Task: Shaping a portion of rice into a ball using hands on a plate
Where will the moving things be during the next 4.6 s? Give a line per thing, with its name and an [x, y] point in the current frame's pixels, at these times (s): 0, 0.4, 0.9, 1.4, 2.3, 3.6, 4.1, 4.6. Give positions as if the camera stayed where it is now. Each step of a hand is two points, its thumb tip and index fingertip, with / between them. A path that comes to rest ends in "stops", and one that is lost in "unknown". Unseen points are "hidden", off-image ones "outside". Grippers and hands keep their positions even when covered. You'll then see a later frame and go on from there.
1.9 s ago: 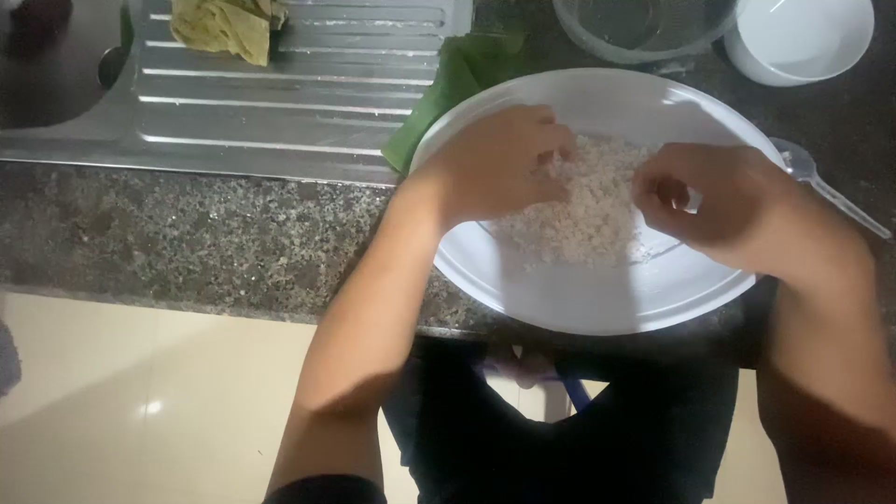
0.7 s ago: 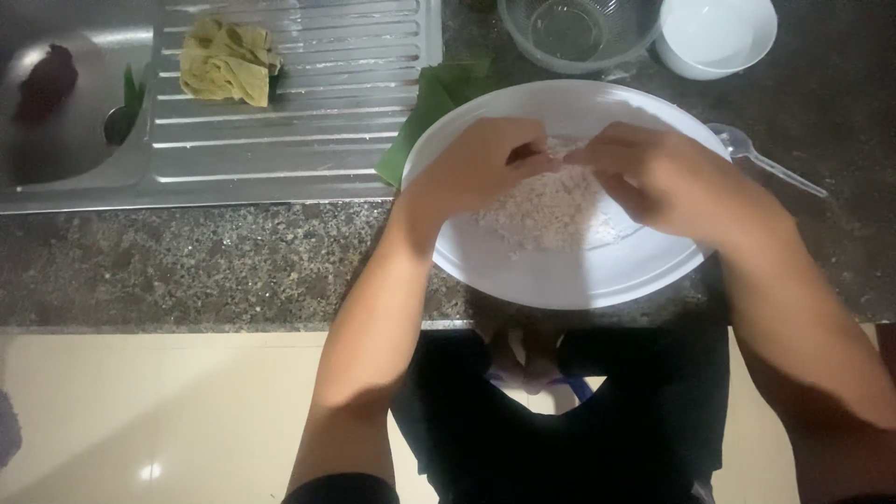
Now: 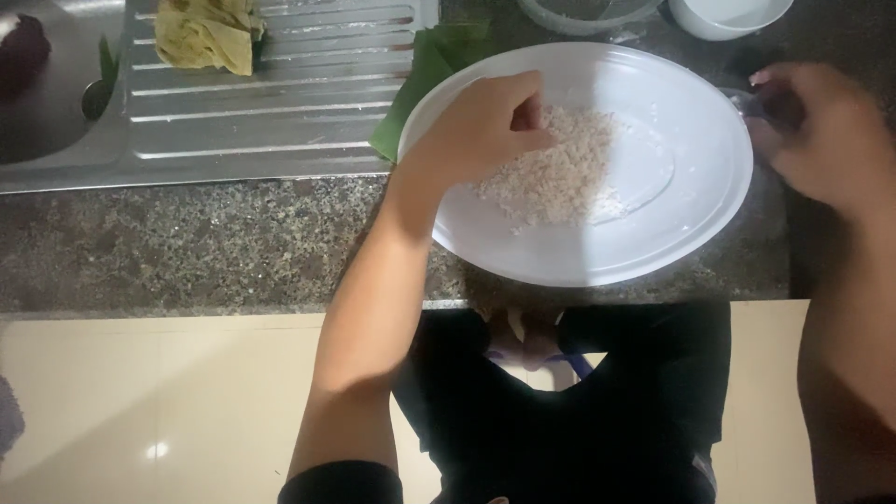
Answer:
clear plastic spoon: [753, 108] [749, 107] [759, 127] [765, 152] hidden [783, 141] stops
left hand: [549, 140]/[529, 136] [560, 137]/[523, 137] [548, 111]/[522, 143] [544, 119]/[548, 126] [545, 128]/[547, 126] [576, 122]/[532, 148] [578, 132]/[563, 149] [543, 128]/[547, 131]
right hand: [750, 127]/[758, 80] [753, 124]/[762, 92] [781, 156]/[782, 113] [750, 119]/[750, 102] [701, 118]/[693, 112] [585, 143]/[589, 133] [581, 151]/[590, 146] [625, 126]/[601, 116]

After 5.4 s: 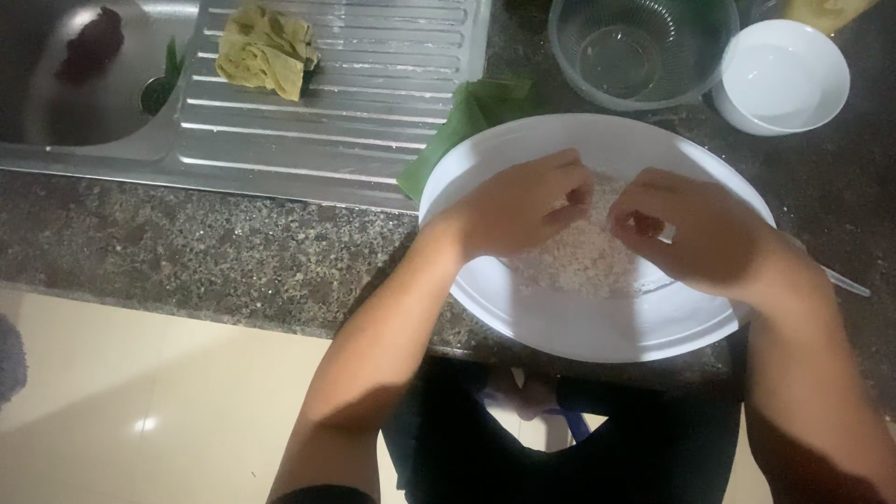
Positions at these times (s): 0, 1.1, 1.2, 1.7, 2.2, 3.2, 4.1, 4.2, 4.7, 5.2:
left hand: [582, 212]/[579, 212] [571, 200]/[542, 210] [577, 196]/[543, 207] [573, 203]/[563, 212] [557, 187]/[575, 203] [556, 191]/[567, 192] [545, 189]/[539, 208] [555, 189]/[549, 203] [569, 183]/[544, 195] [554, 192]/[558, 195]
right hand: [621, 234]/[622, 237] [624, 212]/[647, 241] [620, 215]/[645, 235] [620, 214]/[611, 220] [631, 212]/[615, 214] [631, 212]/[636, 220] [621, 213]/[623, 227] [633, 212]/[631, 221] [625, 215]/[680, 233] [630, 222]/[626, 228]

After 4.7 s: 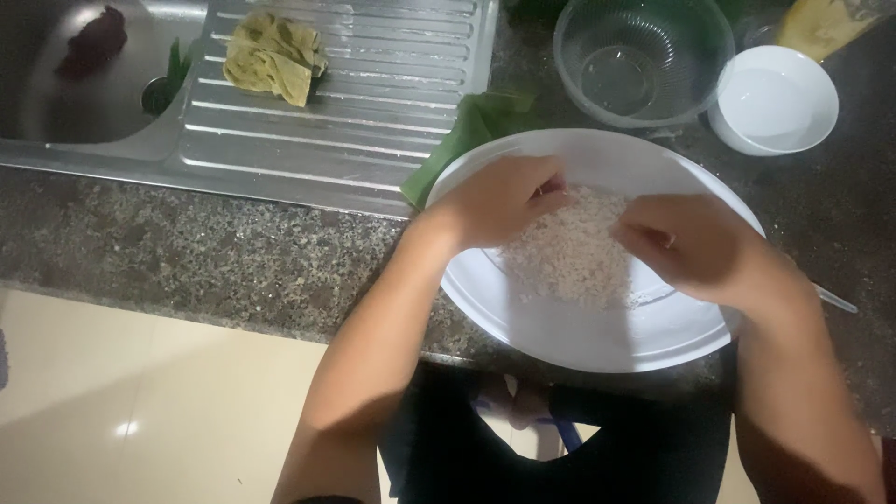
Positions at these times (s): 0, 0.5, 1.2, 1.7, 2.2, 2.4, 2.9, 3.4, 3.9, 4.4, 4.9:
left hand: [569, 196]/[544, 207] [554, 205]/[558, 208] [558, 205]/[552, 208] [561, 222]/[553, 216] [579, 209]/[542, 218] [583, 206]/[540, 221] [567, 216]/[566, 222] [578, 226]/[589, 212] [570, 213]/[559, 230] [580, 214]/[592, 213] [584, 202]/[580, 208]
right hand: [622, 229]/[675, 247] [627, 235]/[623, 241] [620, 232]/[620, 249] [629, 237]/[625, 229] [619, 229]/[608, 236] [619, 230]/[618, 238] [629, 211]/[628, 232] [629, 223]/[615, 215] [599, 234]/[596, 248] [619, 225]/[608, 226] [610, 239]/[616, 232]

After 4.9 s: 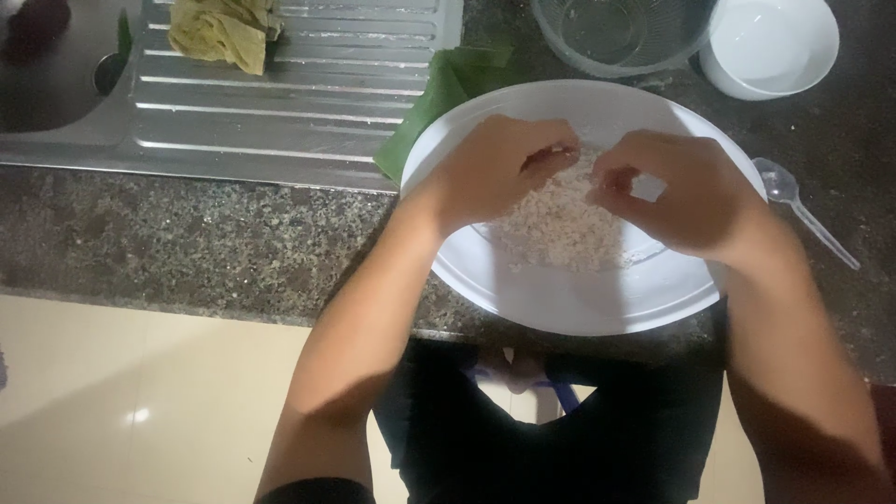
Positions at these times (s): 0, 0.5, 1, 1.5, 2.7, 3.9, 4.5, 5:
clear plastic spoon: [799, 209] [799, 209] [799, 209] hidden [776, 197] hidden [793, 199] [793, 199]
left hand: [568, 161]/[565, 167] [563, 162]/[571, 181] [565, 188]/[589, 169] [565, 176]/[558, 181] [546, 159]/[536, 187] [572, 161]/[537, 170] [564, 154]/[551, 162] [575, 161]/[588, 163]
right hand: [598, 199]/[604, 192] [601, 178]/[588, 172] [611, 171]/[602, 165] [650, 185]/[671, 203] [783, 212]/[806, 172] [726, 201]/[703, 164] [617, 180]/[611, 185] [613, 182]/[607, 179]

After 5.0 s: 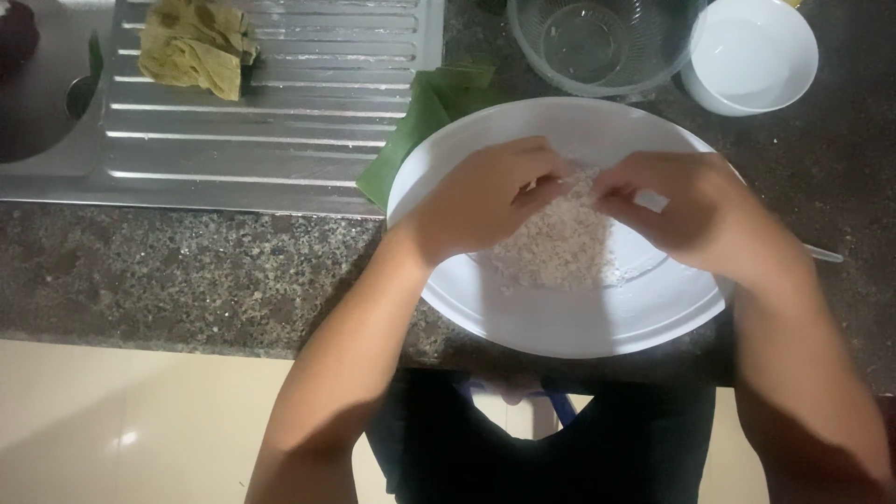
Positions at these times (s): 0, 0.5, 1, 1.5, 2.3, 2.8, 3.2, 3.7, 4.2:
left hand: [564, 185]/[577, 186] [574, 216]/[570, 224] [546, 196]/[550, 204] [562, 210]/[537, 209] [552, 197]/[574, 196] [566, 207]/[549, 219] [551, 198]/[555, 210] [541, 250]/[542, 203] [564, 227]/[569, 192]
right hand: [603, 204]/[598, 202] [589, 210]/[595, 211] [603, 195]/[595, 190] [585, 223]/[597, 223] [595, 205]/[581, 185] [592, 211]/[580, 203] [594, 208]/[599, 205] [564, 258]/[551, 193] [587, 236]/[574, 181]

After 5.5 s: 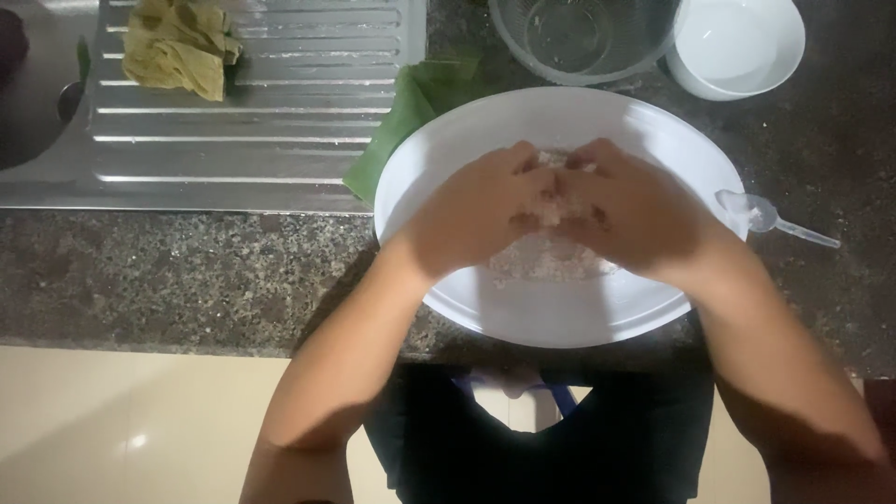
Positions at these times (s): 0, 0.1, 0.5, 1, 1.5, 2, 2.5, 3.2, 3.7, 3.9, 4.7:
pile of white rice: [549, 221] [550, 221] [549, 226] [544, 212] [549, 216] [549, 219] [554, 222] [542, 224] [533, 223] [532, 229] [558, 226]
left hand: [542, 220]/[550, 196] [532, 208]/[549, 197] [545, 189]/[566, 171] [501, 251]/[516, 180] [540, 219]/[546, 178] [528, 201]/[542, 191] [530, 204]/[550, 183] [526, 276]/[523, 175] [526, 238]/[524, 189] [504, 240]/[534, 207] [500, 238]/[525, 174]
right hand: [550, 222]/[551, 201] [571, 214]/[569, 204] [586, 193]/[560, 160] [597, 273]/[573, 190] [553, 233]/[562, 189] [569, 207]/[581, 213] [580, 208]/[566, 197] [568, 277]/[564, 181] [530, 269]/[556, 183] [514, 258]/[551, 195] [581, 274]/[608, 239]

